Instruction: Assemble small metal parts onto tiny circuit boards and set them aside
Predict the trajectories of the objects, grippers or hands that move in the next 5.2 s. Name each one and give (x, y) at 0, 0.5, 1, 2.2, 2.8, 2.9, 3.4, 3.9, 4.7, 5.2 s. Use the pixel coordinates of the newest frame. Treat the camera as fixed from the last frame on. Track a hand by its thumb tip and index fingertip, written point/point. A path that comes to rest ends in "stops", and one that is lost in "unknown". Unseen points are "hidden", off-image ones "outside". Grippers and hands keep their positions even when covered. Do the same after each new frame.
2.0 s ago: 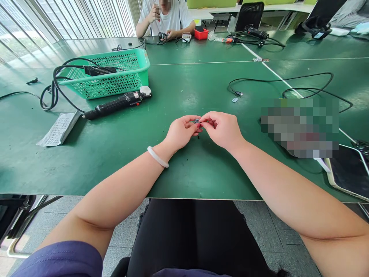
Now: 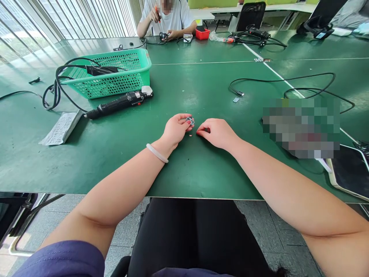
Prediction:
tiny blue circuit board: (191, 122) (191, 122) (191, 121) (195, 122) (196, 123) (196, 123) (199, 125) stops
tiny silver metal part: (197, 133) (198, 133) (203, 127) (201, 126) (202, 123) (202, 123) (202, 123) (202, 122) hidden hidden
left hand: (190, 121)/(192, 117) (190, 122)/(193, 116) (194, 124)/(195, 117) (197, 126)/(199, 118) (198, 128)/(199, 121) (198, 129)/(199, 121) (202, 130)/(200, 123) (199, 128)/(199, 122) (199, 129)/(201, 121) (202, 127)/(202, 122)
right hand: (199, 132)/(197, 135) (200, 132)/(199, 136) (205, 125)/(204, 129) (205, 124)/(203, 126) (206, 123)/(203, 122) (205, 122)/(204, 121) (203, 122)/(203, 120) (205, 121)/(203, 116) (206, 122)/(202, 117) (208, 117)/(199, 110)

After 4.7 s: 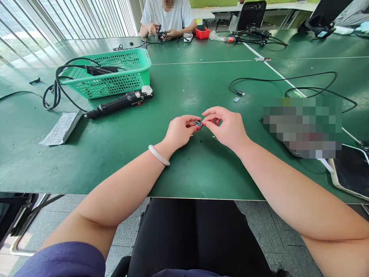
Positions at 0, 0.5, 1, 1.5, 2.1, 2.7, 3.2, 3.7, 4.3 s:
tiny blue circuit board: (198, 123) (200, 124) (188, 118) (195, 123) (200, 128) (194, 123) stops
tiny black part: (201, 141) (201, 141) (201, 141) (201, 141) (201, 141) (201, 141) (201, 141) (201, 124) hidden
tiny copper-coloured part: hidden hidden (191, 136) (200, 123) hidden hidden hidden hidden hidden
left hand: (199, 128)/(201, 121) (202, 126)/(202, 122) (189, 120)/(189, 115) (195, 123)/(198, 120) (204, 128)/(205, 129) (196, 126)/(194, 123) (197, 127)/(192, 124) (201, 128)/(194, 126) (202, 127)/(196, 125)
right hand: (206, 122)/(202, 117) (208, 117)/(199, 110) (190, 135)/(191, 137) (203, 122)/(200, 127) (205, 122)/(202, 128) (211, 132)/(210, 134) (202, 140)/(201, 141) (205, 124)/(203, 128) (204, 124)/(201, 129)

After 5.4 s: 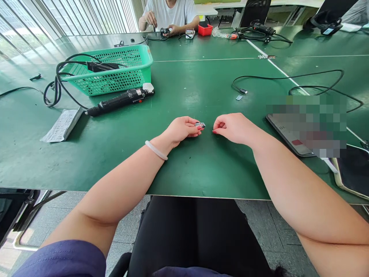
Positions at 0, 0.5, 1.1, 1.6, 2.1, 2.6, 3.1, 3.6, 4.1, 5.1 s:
right hand: (216, 131)/(215, 133) (208, 124)/(208, 125) (200, 129)/(200, 124) (201, 128)/(199, 124) (202, 128)/(199, 123) (202, 126)/(198, 121) (203, 125)/(198, 122) (202, 125)/(198, 122) (202, 123)/(199, 118) (204, 126)/(202, 121)

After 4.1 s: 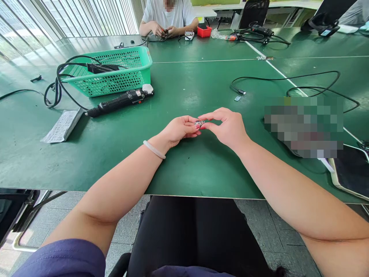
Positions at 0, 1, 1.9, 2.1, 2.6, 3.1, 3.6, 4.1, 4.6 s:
right hand: (201, 123)/(198, 119) (203, 126)/(200, 122) (201, 128)/(198, 126) stops

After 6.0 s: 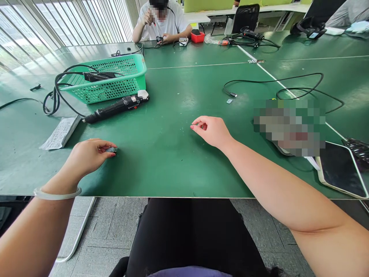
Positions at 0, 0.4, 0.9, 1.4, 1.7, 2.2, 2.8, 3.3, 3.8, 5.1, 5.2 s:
tiny blue circuit board: (112, 149) (112, 148) (126, 134) (164, 128) (185, 124) (190, 127) (192, 128) (191, 127) (188, 124) (191, 126) (191, 126)
left hand: (115, 152)/(115, 150) (114, 151)/(117, 145) (134, 135)/(133, 131) (186, 118)/(189, 114) (183, 123)/(188, 118) (190, 131)/(196, 122) (192, 133)/(199, 122) (192, 128)/(197, 121) (191, 127)/(194, 120) (192, 133)/(196, 118) (192, 132)/(196, 118)
right hand: (192, 127)/(193, 128) (192, 127)/(193, 129) (193, 127)/(192, 130) (200, 132)/(194, 130) (200, 132)/(195, 133) (192, 125)/(195, 126) (192, 125)/(194, 127) (193, 124)/(196, 130) (193, 127)/(192, 129) (196, 125)/(194, 129) (197, 125)/(194, 129)

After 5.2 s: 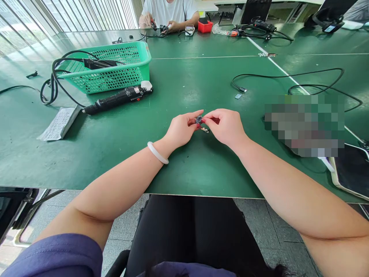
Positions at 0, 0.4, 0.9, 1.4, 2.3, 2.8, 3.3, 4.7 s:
tiny blue circuit board: (199, 120) (199, 121) (198, 119) (192, 118) (198, 123) (200, 125) (199, 124) (197, 122)
left hand: (199, 127)/(204, 112) (198, 127)/(205, 112) (199, 124)/(204, 114) (193, 121)/(197, 116) (197, 121)/(201, 121) (199, 123)/(204, 124) (197, 122)/(202, 122) (197, 121)/(196, 121)
right hand: (205, 119)/(202, 123) (204, 120)/(201, 123) (198, 119)/(200, 124) (204, 127)/(203, 129) (205, 119)/(203, 124) (202, 122)/(201, 126) (208, 129)/(208, 128) (202, 122)/(200, 124)

